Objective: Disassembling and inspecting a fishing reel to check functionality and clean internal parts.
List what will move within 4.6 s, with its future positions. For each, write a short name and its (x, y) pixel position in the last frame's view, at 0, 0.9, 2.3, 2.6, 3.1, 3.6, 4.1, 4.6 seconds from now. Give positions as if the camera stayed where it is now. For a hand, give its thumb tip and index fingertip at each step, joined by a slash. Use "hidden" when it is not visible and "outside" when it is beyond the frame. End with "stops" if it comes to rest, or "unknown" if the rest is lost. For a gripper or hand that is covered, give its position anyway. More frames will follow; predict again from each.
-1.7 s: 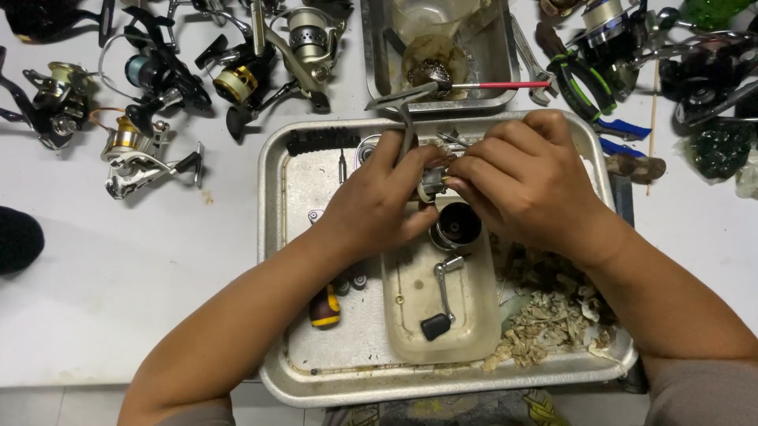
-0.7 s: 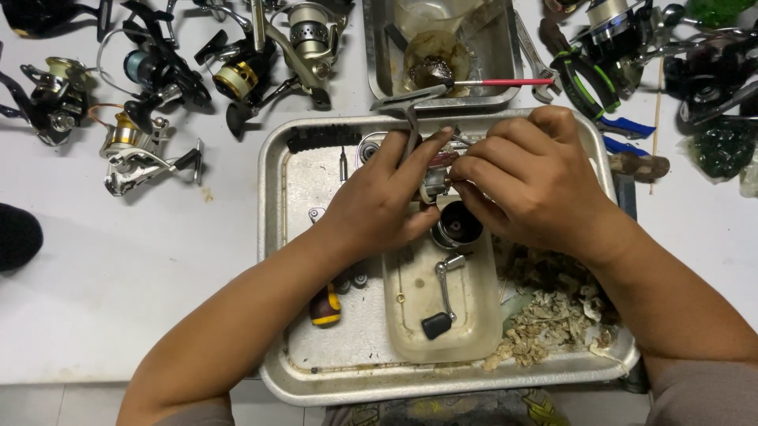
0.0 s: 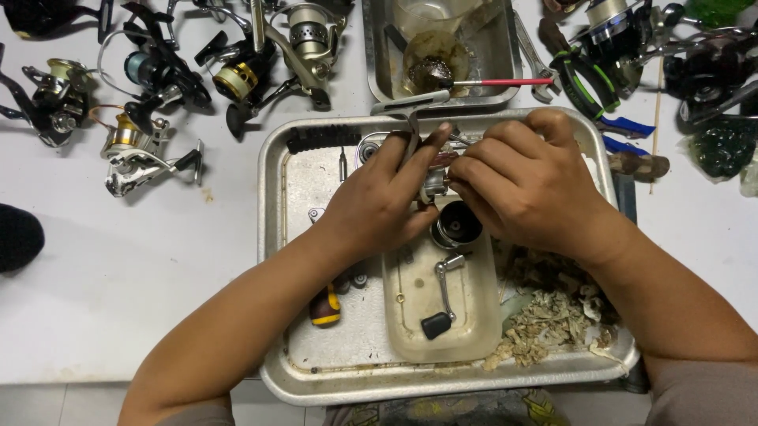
silver and yellow fishing reel body: (424, 179) (426, 180) (423, 180) (424, 179) (423, 170) (416, 163) stops
left hand: (438, 210)/(444, 130) (436, 210)/(445, 142) (440, 212)/(442, 129) (435, 212)/(449, 132) (443, 199)/(445, 131) (444, 195)/(435, 134) (443, 193)/(436, 141) (437, 189)/(429, 144)
right hand: (449, 171)/(457, 164) (450, 176)/(460, 172) (450, 171)/(461, 174) (451, 173)/(466, 170) (458, 157)/(465, 154) stops

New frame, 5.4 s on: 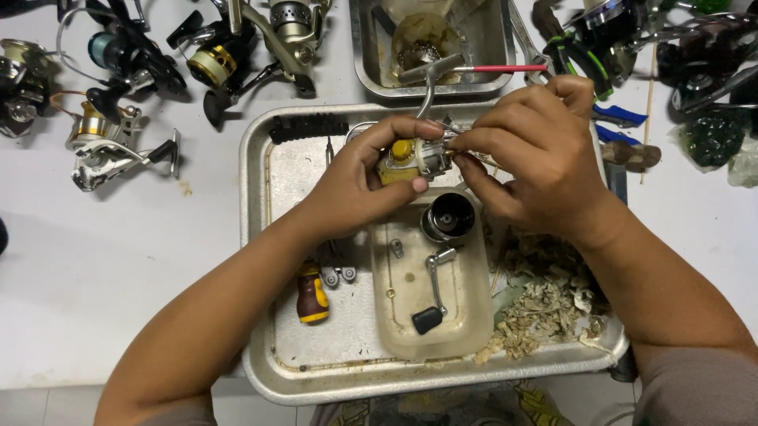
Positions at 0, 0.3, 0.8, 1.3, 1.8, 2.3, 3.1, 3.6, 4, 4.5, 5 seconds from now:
thin wooden stick: hidden hidden (452, 157) (452, 159) hidden hidden hidden hidden (466, 157) stops
left hand: (427, 182)/(439, 136) (422, 188)/(438, 143) (425, 196)/(434, 148) (426, 197)/(435, 148) (422, 198)/(438, 152) (421, 195)/(436, 150) (419, 195)/(439, 153) stops
right hand: (452, 147)/(458, 141) (451, 157)/(460, 152) (451, 157)/(460, 152) (450, 157)/(461, 152) (452, 151)/(463, 151) (452, 150)/(464, 147) (451, 150)/(463, 147) (453, 146)/(464, 147) (451, 157)/(461, 142) (449, 154)/(461, 150) (453, 154)/(466, 154)

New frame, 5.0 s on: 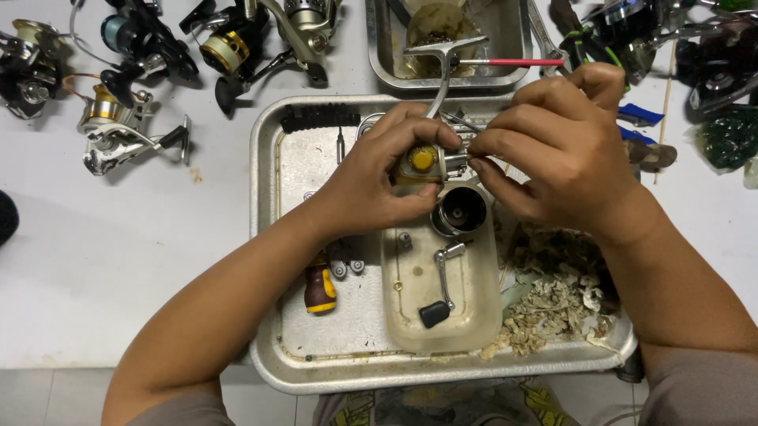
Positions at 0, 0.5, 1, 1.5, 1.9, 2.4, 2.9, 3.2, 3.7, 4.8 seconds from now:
thin wooden stick: (485, 153) (488, 155) hidden hidden hidden hidden hidden hidden (468, 157) hidden
left hand: (433, 190)/(456, 146) (434, 190)/(459, 150) (437, 193)/(458, 154) (434, 195)/(458, 157) (440, 198)/(460, 158) (432, 192)/(455, 154) (432, 195)/(455, 157) (430, 193)/(455, 152) (434, 191)/(451, 147) (440, 178)/(456, 130)

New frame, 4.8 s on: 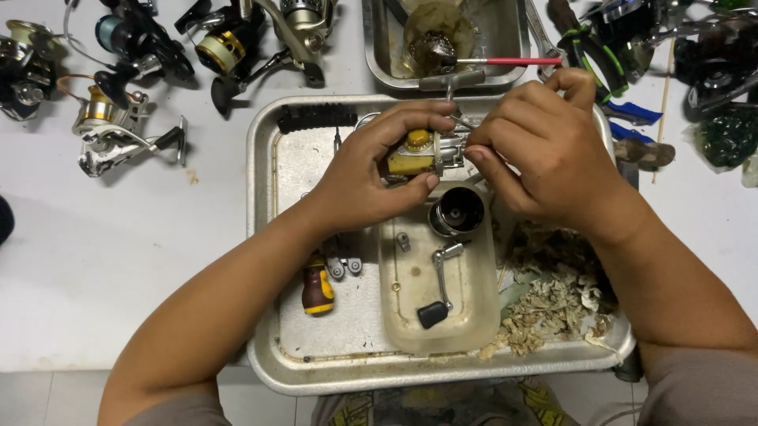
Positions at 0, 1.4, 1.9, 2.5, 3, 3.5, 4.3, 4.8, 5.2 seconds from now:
thin wooden stick: hidden (465, 154) (473, 154) (482, 155) (469, 156) hidden hidden hidden (477, 156)
left hand: (436, 178)/(452, 130) (429, 182)/(443, 140) (430, 184)/(443, 144) stops
right hand: (469, 143)/(477, 145) (461, 152)/(470, 148) (460, 153)/(471, 150) (461, 154)/(472, 150) (463, 155)/(471, 148) (462, 159)/(472, 150) (460, 159)/(469, 155) (457, 151)/(469, 151) (458, 153)/(471, 149)

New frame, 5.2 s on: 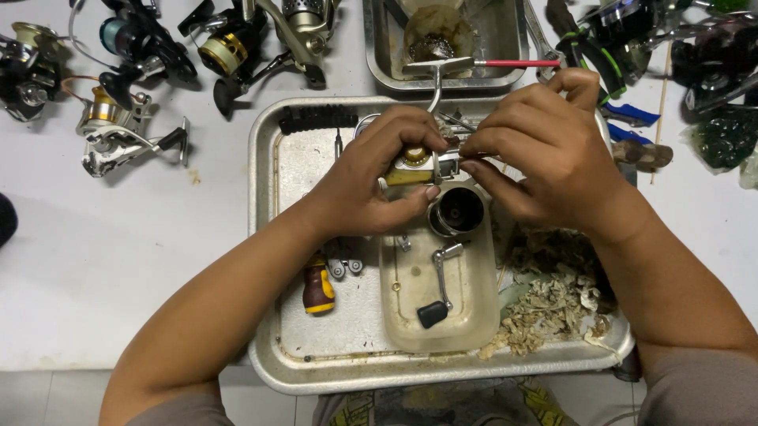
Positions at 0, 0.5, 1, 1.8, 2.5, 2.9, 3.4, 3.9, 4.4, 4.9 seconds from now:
silver and yellow fishing reel body: (417, 163) (418, 168) (423, 164) (342, 80) (348, 89) (346, 87) (339, 82) (331, 83) (329, 77) (379, 120)
thin wooden stick: (476, 156) (479, 157) (495, 161) (517, 167) (518, 165) (518, 165) (518, 165) (518, 165) (518, 165) hidden
silver reel rotor with wire bail: hidden hidden hidden (397, 153) (397, 153) (397, 153) (397, 153) (389, 147) (447, 87) (536, 59)
left hand: (433, 192)/(443, 149) (435, 194)/(445, 153) (444, 193)/(453, 133) (347, 99)/(310, 34) (352, 104)/(324, 43) (349, 101)/(323, 40) (334, 103)/(314, 37) (321, 95)/(310, 35) (319, 95)/(303, 31) (413, 145)/(382, 86)
right hand: (457, 153)/(470, 150) (466, 155)/(471, 151) (466, 153)/(473, 157) (543, 188)/(545, 169) (530, 235)/(524, 228) (530, 239)/(527, 227) (491, 184)/(472, 124) (399, 201)/(357, 110) (474, 105)/(463, 10) (634, 14)/outside

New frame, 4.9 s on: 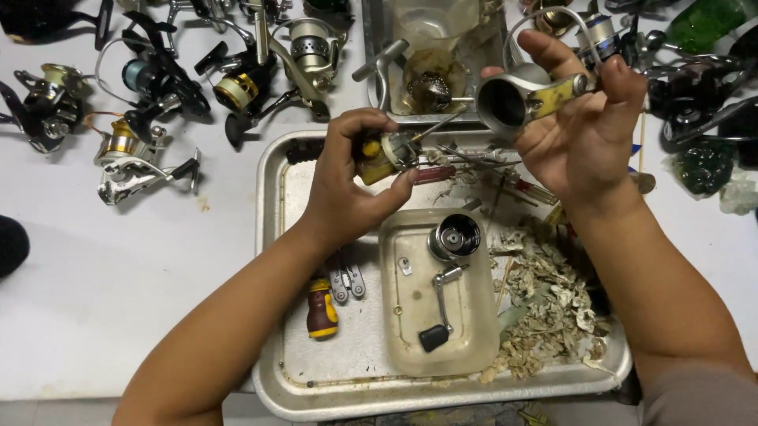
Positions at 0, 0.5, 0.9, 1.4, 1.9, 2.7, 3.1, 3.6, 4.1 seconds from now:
silver and yellow fishing reel body: (384, 154) (396, 172) (401, 177) (402, 171) (402, 171) (389, 183) (390, 184) (396, 188) (399, 191)
silver reel rotor with wire bail: (523, 101) (506, 117) (506, 122) (493, 131) (474, 140) (427, 178) (424, 181) (430, 189) (431, 190)
left hand: (415, 176)/(386, 124) (422, 195)/(403, 145) (423, 199)/(406, 154) (427, 195)/(405, 144) (428, 192)/(405, 142) (436, 211)/(420, 143) (427, 213)/(426, 150) (423, 225)/(421, 131) (429, 224)/(428, 144)
right hand: (606, 66)/(525, 42) (577, 83)/(506, 57) (584, 94)/(513, 52) (559, 92)/(490, 65) (542, 128)/(496, 68) (457, 249)/(458, 133) (448, 213)/(444, 140) (439, 219)/(440, 152) (448, 215)/(442, 157)

